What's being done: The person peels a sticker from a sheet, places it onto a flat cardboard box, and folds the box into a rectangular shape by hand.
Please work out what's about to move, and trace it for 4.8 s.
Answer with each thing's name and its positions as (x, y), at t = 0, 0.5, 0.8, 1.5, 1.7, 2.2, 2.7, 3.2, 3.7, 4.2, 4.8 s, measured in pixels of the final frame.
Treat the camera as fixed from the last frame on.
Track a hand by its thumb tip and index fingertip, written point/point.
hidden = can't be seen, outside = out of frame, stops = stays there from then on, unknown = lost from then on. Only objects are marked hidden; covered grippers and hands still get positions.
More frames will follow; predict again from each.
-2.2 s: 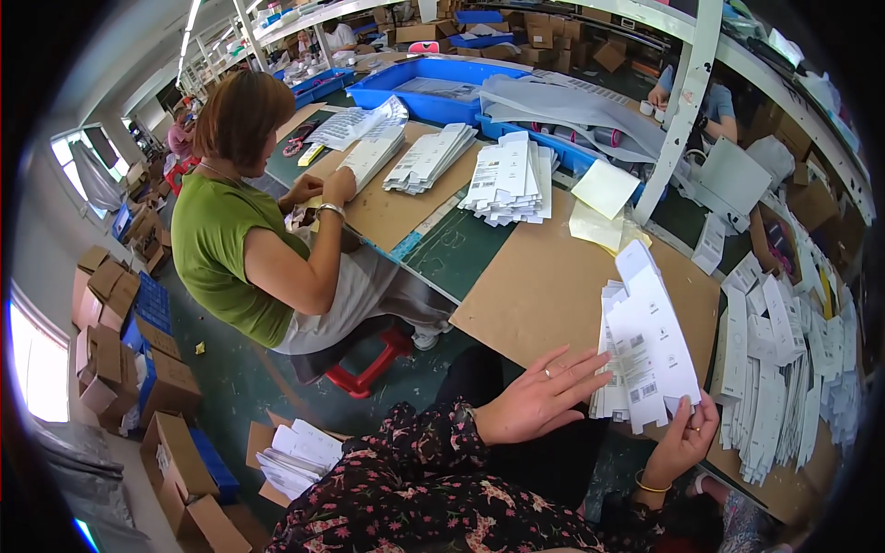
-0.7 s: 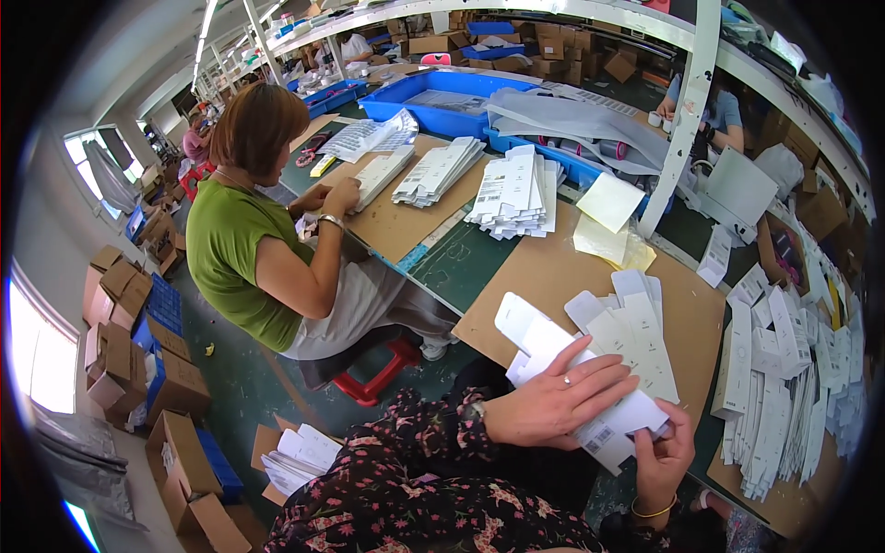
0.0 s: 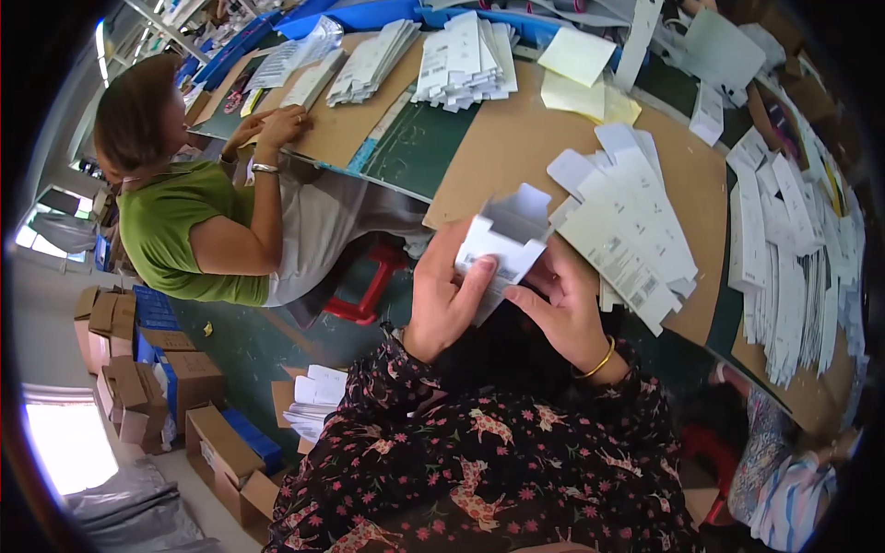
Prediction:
white cardboard box: (501, 252) (483, 256) (496, 275) (517, 294) (515, 299) (509, 316) (502, 312) (523, 320) (516, 312) (504, 314) (509, 317)
left hand: (500, 265)/(482, 221) (481, 257)/(479, 226) (471, 268)/(484, 239) (540, 344)/(546, 265) (535, 350)/(550, 277) (524, 333)/(511, 297) (499, 351)/(501, 290) (517, 354)/(532, 277) (543, 347)/(566, 270) (535, 363)/(556, 279) (527, 367)/(536, 279)
right hand: (512, 294)/(527, 234) (495, 308)/(508, 250) (517, 295)/(519, 252) (561, 279)/(559, 266) (554, 286)/(549, 259) (537, 309)/(527, 286) (509, 324)/(513, 290) (527, 327)/(540, 301) (551, 327)/(565, 302) (542, 328)/(557, 305) (529, 328)/(546, 307)

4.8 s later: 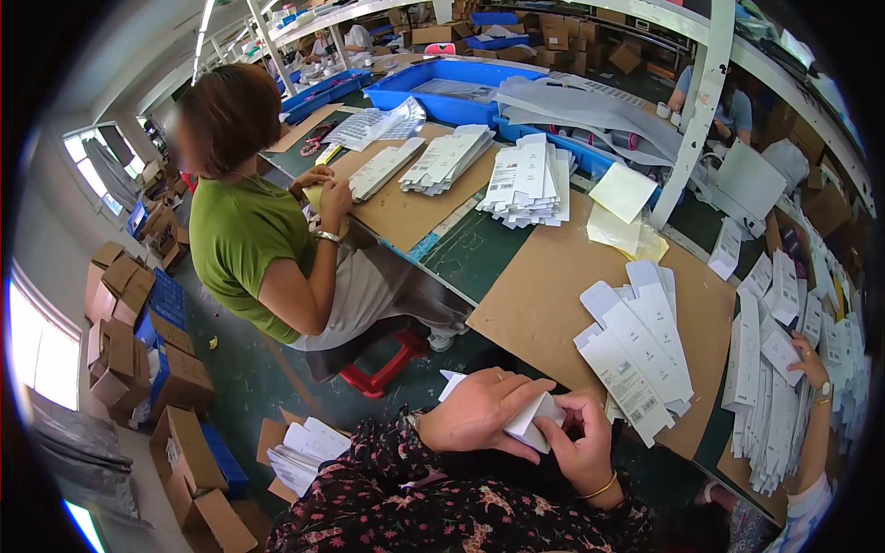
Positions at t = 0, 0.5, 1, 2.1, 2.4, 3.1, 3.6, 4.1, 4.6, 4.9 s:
white cardboard box: (523, 412) (502, 378) (617, 329) (760, 356) (763, 366) (820, 328) hidden hidden hidden hidden
white cardboard box: (629, 362) (629, 362) (629, 362) (629, 362) (629, 362) (629, 362) (629, 362) (630, 365) (588, 375) (530, 403)
folded white cardboard box: (744, 353) (744, 353) (744, 353) (744, 353) (741, 352) (816, 294) hidden hidden hidden hidden
left hand: (530, 456)/(553, 383) (536, 431)/(569, 402) (573, 425)/(611, 419) (569, 388)/(580, 354) (570, 387)/(580, 356) (571, 388)/(579, 357) (572, 386)/(585, 355) (592, 412)/(610, 378) (594, 445)/(630, 375) (538, 465)/(583, 373)
right hand: (537, 425)/(556, 408) (544, 432)/(572, 398) (624, 429)/(673, 375) (741, 351)/(762, 348) (732, 395)/(757, 391) (804, 330)/(818, 333) (714, 403)/(721, 389) (656, 414)/(685, 394) (641, 421)/(665, 395) (591, 423)/(603, 390)

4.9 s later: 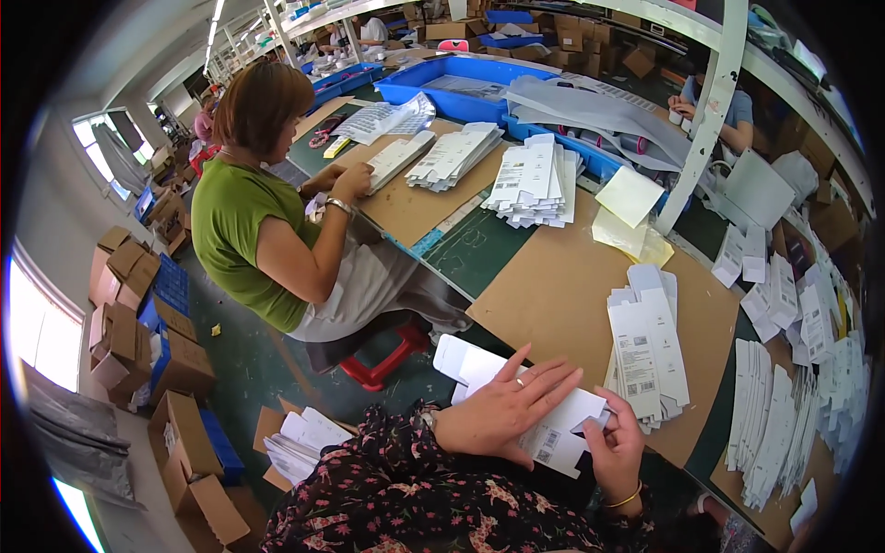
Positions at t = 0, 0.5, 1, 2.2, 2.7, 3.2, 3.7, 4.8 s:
white cardboard box: (526, 401) (527, 419) (518, 375) (504, 391) (528, 410) (513, 416) (499, 413) (502, 408)
left hand: (531, 464)/(580, 374) (524, 455)/(555, 383) (524, 390)/(517, 336) (512, 399)/(536, 368) (527, 455)/(553, 397) (520, 441)/(517, 399) (505, 454)/(533, 384) (518, 449)/(537, 380)
right hand: (586, 424)/(599, 392) (561, 420)/(569, 394) (528, 397)/(541, 357) (530, 399)/(530, 392) (550, 398)/(552, 391) (534, 413)/(535, 390) (520, 428)/(527, 403) (522, 416)/(532, 399)

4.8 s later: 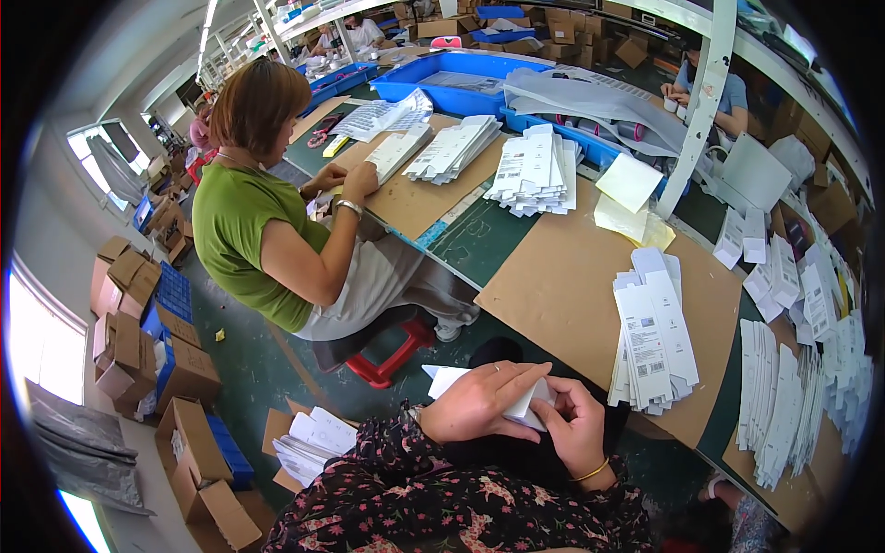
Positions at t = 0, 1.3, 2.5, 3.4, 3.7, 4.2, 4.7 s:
white cardboard box: (514, 397) (512, 392) (560, 383) (733, 233) (716, 215) (699, 215) (699, 215)
left hand: (533, 435)/(550, 365) (529, 436)/(547, 357) (556, 426)/(596, 362) (563, 355)/(571, 330) (559, 354)/(566, 329) (605, 387)/(634, 358) (610, 376)/(638, 342)
right hand: (535, 403)/(544, 385) (541, 400)/(550, 382) (558, 428)/(601, 370) (744, 277)/(735, 275) (727, 251)/(719, 248) (695, 372)/(701, 360) (680, 365)/(702, 348)

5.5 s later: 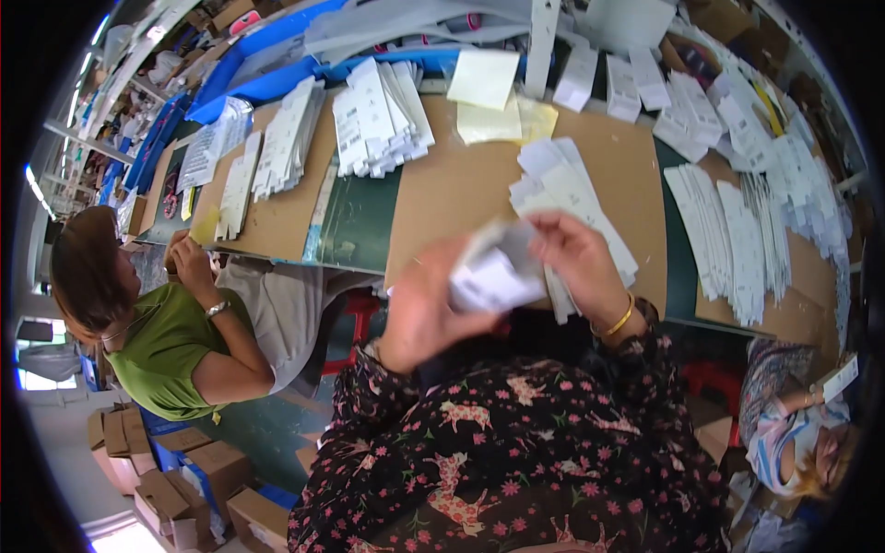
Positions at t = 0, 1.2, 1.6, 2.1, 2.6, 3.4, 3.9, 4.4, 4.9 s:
white cardboard box: (495, 270) (458, 262) (451, 276) (489, 295) (473, 312) (482, 328) (483, 320) (481, 315) (465, 227)
left hand: (499, 324)/(476, 236) (454, 270)/(439, 229) (426, 280)/(434, 232) (501, 334)/(487, 258) (487, 348)/(462, 292) (485, 364)/(493, 273) (486, 361)/(492, 254) (490, 363)/(480, 237) (497, 324)/(527, 313)
right hand: (519, 268)/(511, 235) (461, 314)/(474, 247) (478, 292)/(473, 255) (496, 280)/(489, 263) (498, 307)/(488, 281) (488, 334)/(492, 310) (483, 324)/(491, 300) (483, 316)/(490, 297) (528, 307)/(510, 313)

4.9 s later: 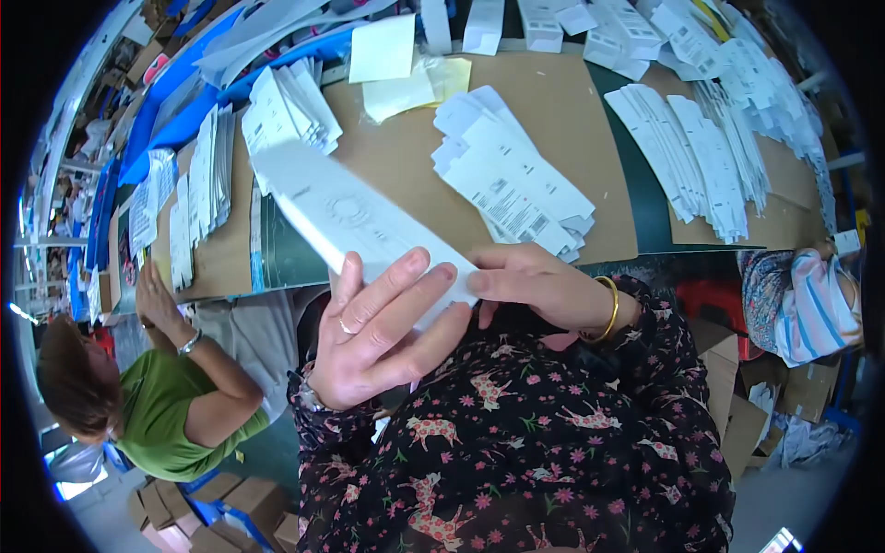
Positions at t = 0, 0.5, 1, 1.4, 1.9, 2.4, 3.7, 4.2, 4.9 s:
white cardboard box: (362, 221) (551, 23) outside (523, 16) (523, 16) (523, 16) hidden hidden hidden
white cardboard box: (512, 177) (512, 177) (512, 177) (512, 177) (506, 187) (513, 171) (387, 281) (368, 294) (401, 285)
left hand: (431, 316)/(455, 300) (476, 264)/(483, 228) (446, 281)/(447, 254) (467, 273)/(472, 239) (493, 279)/(504, 241) (486, 258)/(495, 210) (399, 297)/(361, 257) (349, 304)/(340, 256) (443, 329)/(393, 262)
right hand: (460, 290)/(449, 296) (602, 90)/(587, 83) (568, 23)/(576, 22) (571, 157)/(580, 135) (571, 214)/(586, 186) (588, 192)/(592, 167) (416, 321)/(398, 265) (406, 308)/(386, 275) (413, 256)/(402, 237)

